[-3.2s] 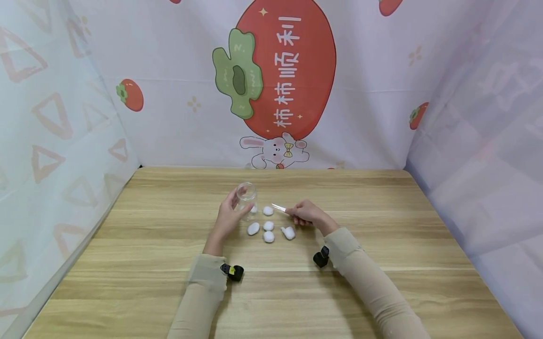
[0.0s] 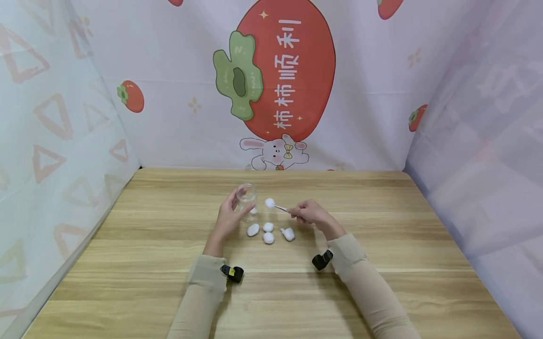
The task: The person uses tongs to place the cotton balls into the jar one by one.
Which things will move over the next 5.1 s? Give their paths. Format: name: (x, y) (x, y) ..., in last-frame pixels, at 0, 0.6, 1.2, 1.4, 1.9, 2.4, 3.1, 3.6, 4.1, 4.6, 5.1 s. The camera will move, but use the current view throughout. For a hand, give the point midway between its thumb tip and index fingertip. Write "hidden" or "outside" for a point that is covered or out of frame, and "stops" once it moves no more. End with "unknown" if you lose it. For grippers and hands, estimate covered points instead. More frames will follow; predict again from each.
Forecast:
metal tongs: (287, 210) (285, 207) (285, 201) (284, 200) (280, 198) (272, 198) (268, 198) (267, 199) (272, 198) (278, 201) (284, 206)
round white cotton ball: (270, 202) (269, 198) (268, 192) (267, 191) (261, 188) (254, 189) (249, 191) (250, 215) stops
right hand: (291, 216) (290, 213) (290, 208) (289, 207) (284, 204) (277, 204) (272, 205) (272, 206) (276, 206) (283, 210) (289, 214)

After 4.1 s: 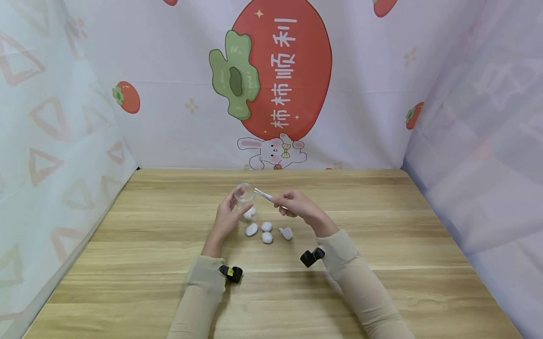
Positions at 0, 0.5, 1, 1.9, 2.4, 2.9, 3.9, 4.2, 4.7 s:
metal tongs: (269, 197) (275, 200) (281, 205) (295, 216) (300, 223) (305, 228) (303, 231) stops
right hand: (273, 205) (280, 209) (286, 213) (300, 225) (306, 231) (311, 236) (312, 239) stops

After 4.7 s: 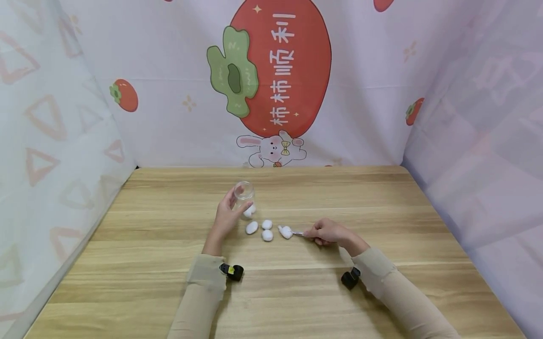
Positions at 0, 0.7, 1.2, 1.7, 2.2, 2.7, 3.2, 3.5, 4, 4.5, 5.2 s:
metal tongs: (303, 234) (303, 234) (304, 231) (303, 226) (300, 221) (295, 215) (292, 212) (291, 211) (288, 206) (285, 203) (279, 197)
white cotton ball with tuft: (286, 232) (286, 231) (286, 229) (285, 224) (283, 217) (277, 210) (274, 207) (273, 205) (270, 202) (267, 197) (261, 191)
right hand: (310, 240) (311, 239) (311, 236) (311, 232) (309, 228) (303, 222) (300, 219) (298, 218) (295, 213) (291, 209) (285, 204)

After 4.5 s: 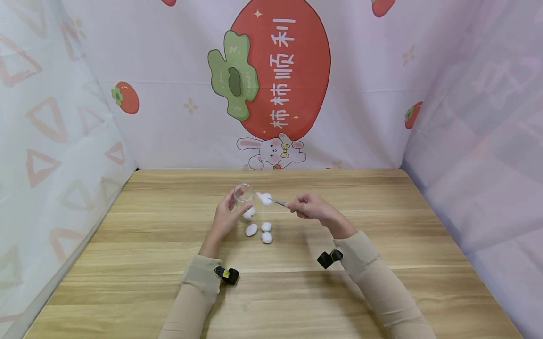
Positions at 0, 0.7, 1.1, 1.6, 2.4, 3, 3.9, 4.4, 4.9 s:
metal tongs: (284, 204) (278, 199) (273, 197) (268, 195) (264, 194) (265, 195) (272, 204) (277, 211) (280, 217)
white cotton ball with tuft: (266, 199) (261, 193) (255, 190) (250, 189) (245, 190) hidden hidden hidden hidden
right hand: (290, 211) (285, 206) (279, 203) (273, 202) (269, 201) (271, 203) (279, 212) (283, 217) (287, 223)

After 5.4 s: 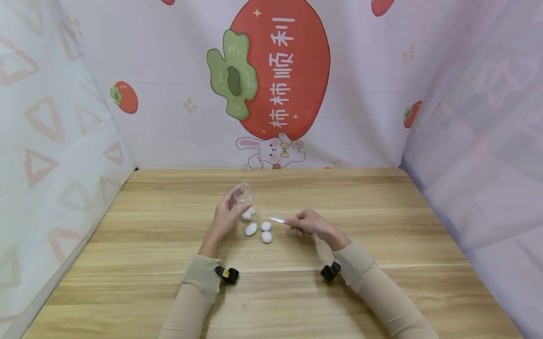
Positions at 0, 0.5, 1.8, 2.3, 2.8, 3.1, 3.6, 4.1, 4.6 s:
round white cotton ball: (266, 226) (266, 226) (265, 225) (263, 226) (264, 226) (264, 224) (264, 221) (263, 215) (261, 207)

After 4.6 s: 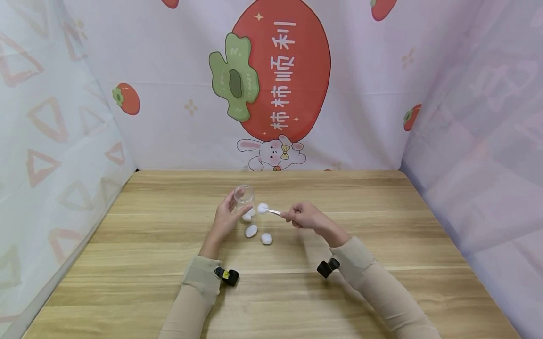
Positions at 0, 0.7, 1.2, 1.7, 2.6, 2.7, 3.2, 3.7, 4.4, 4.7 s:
metal tongs: (279, 214) (276, 207) (274, 202) (269, 197) (264, 195) (263, 196) (263, 197) (264, 199) (267, 203) (269, 206)
round white cotton ball: (262, 208) (259, 200) (257, 196) (252, 190) (247, 189) (246, 190) hidden hidden hidden hidden
right hand: (285, 220) (282, 214) (279, 209) (274, 204) (267, 203) (267, 204) (268, 205) (269, 206) (273, 211) (275, 214)

